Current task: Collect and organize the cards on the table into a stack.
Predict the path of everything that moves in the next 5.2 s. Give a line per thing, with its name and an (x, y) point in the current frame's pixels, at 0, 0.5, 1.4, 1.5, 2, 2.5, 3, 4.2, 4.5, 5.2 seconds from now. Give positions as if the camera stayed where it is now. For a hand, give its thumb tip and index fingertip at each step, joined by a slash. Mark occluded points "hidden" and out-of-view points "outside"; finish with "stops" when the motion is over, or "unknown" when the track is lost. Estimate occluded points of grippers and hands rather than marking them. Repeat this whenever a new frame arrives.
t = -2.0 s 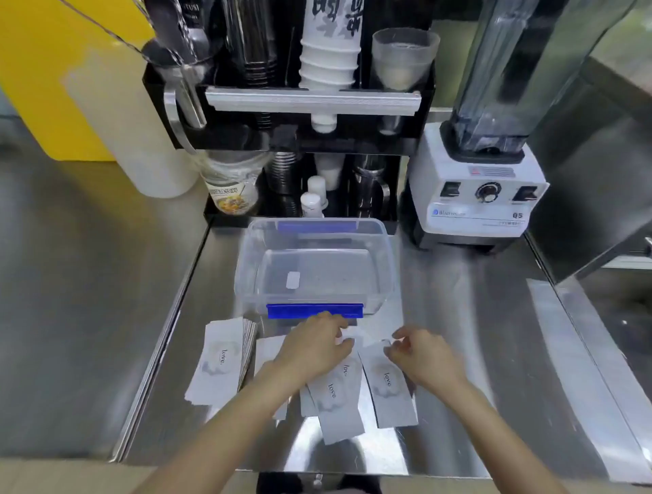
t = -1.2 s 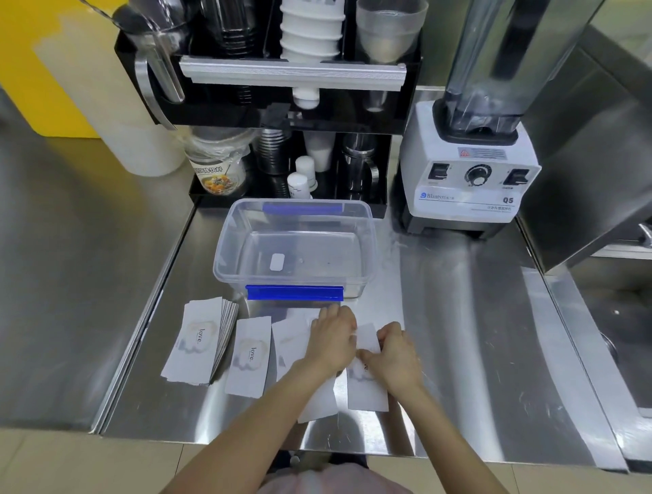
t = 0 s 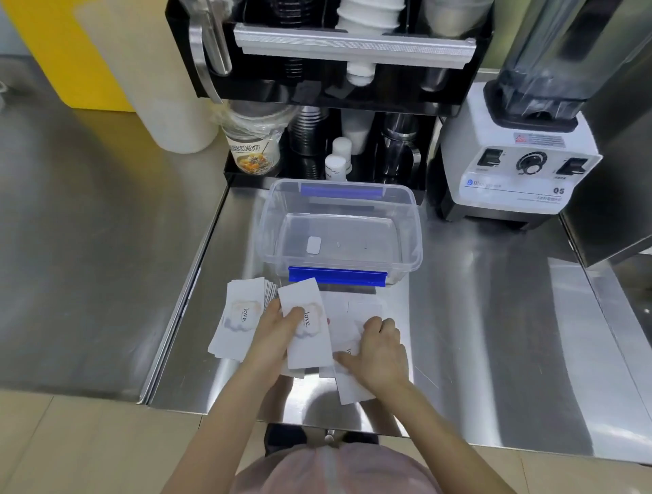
white "love" cards, gathered bunch: (306, 324) (303, 328) (292, 332) (293, 333) (297, 335) (301, 336) (299, 334) (237, 320) (235, 324) (290, 321)
white "love" card: (351, 367) (363, 327) hidden hidden hidden hidden hidden hidden hidden hidden
white "love" card: (351, 314) (353, 322) (355, 335) (347, 334) (354, 330) (339, 330) hidden hidden hidden hidden
white "love" card: (335, 328) (335, 328) (335, 328) (335, 328) (335, 328) (335, 328) (359, 343) hidden hidden hidden
left hand: (301, 309)/(307, 295) (300, 312)/(305, 294) (290, 318)/(293, 297) (291, 318)/(294, 297) (296, 322)/(298, 302) (301, 318)/(306, 303) (304, 319)/(302, 300) (237, 301)/(242, 286) (234, 305)/(239, 291) (292, 300)/(295, 284)
right hand: (335, 347)/(365, 325) (362, 311)/(356, 310) (343, 341)/(383, 319) (351, 339)/(378, 327) (376, 331)/(381, 342) (364, 331)/(363, 343) (356, 337)/(388, 326) (286, 322)/(315, 308) (286, 328)/(315, 308) (302, 297)/(302, 284)

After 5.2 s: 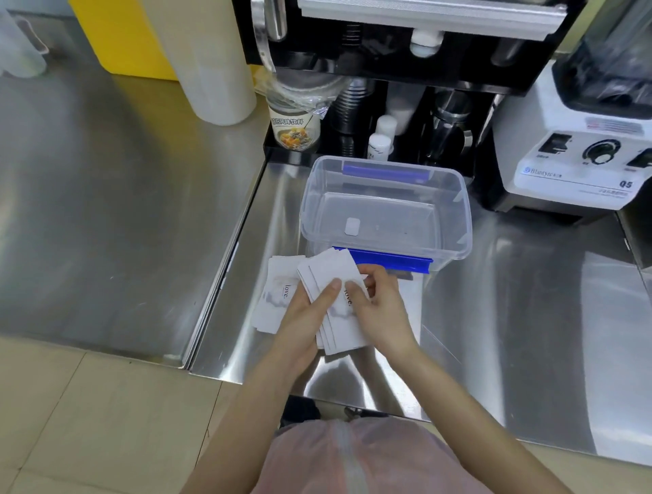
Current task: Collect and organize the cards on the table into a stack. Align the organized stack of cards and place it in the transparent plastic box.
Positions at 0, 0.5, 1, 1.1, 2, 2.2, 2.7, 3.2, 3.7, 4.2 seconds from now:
white "love" cards, gathered bunch: (337, 300) (363, 295) (392, 316) (397, 316) (390, 290) (353, 286) (287, 284) (286, 289) (289, 294) (296, 292)
left hand: (338, 280)/(339, 264) (359, 281)/(358, 267) (383, 321)/(373, 296) (379, 321)/(370, 298) (367, 285)/(367, 267) (338, 269)/(340, 252) (289, 253)/(289, 236) (289, 262)/(264, 253) (294, 277)/(292, 277) (294, 273)/(300, 267)
right hand: (349, 278)/(348, 264) (380, 314)/(379, 292) (411, 328)/(408, 290) (418, 321)/(423, 285) (413, 297)/(415, 287) (371, 295)/(368, 290) (295, 279)/(303, 281) (286, 287)/(308, 282) (287, 296)/(295, 287) (309, 292)/(329, 272)

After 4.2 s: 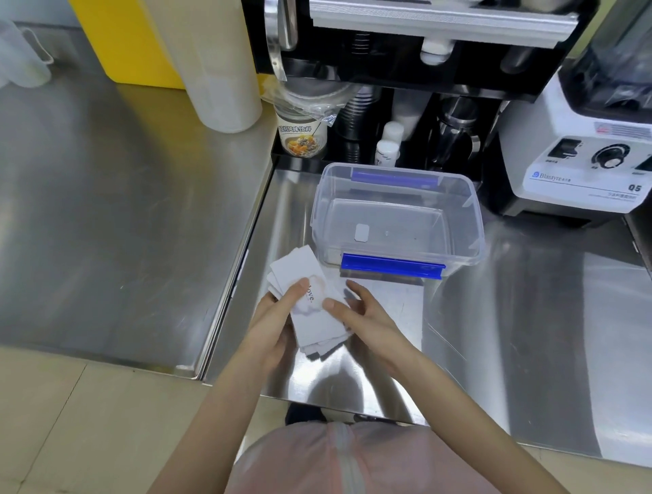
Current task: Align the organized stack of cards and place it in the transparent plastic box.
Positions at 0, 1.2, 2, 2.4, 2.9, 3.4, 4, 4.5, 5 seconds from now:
white "love" cards, gathered bunch: (310, 300) (393, 322) (394, 326) (394, 324) (396, 325) (395, 303) (382, 250) (362, 191) (346, 213)
left hand: (308, 281)/(313, 275) (379, 353)/(363, 285) (388, 351)/(354, 289) (382, 350)/(361, 292) (386, 347)/(367, 296) (388, 302)/(375, 259) (371, 227)/(364, 208) (347, 158)/(343, 154) (326, 186)/(322, 187)
right hand: (324, 300)/(342, 279) (404, 363)/(418, 289) (403, 357)/(427, 296) (405, 352)/(427, 289) (407, 354)/(428, 296) (397, 338)/(410, 305) (387, 245)/(375, 231) (363, 185)/(356, 187) (346, 207)/(350, 215)

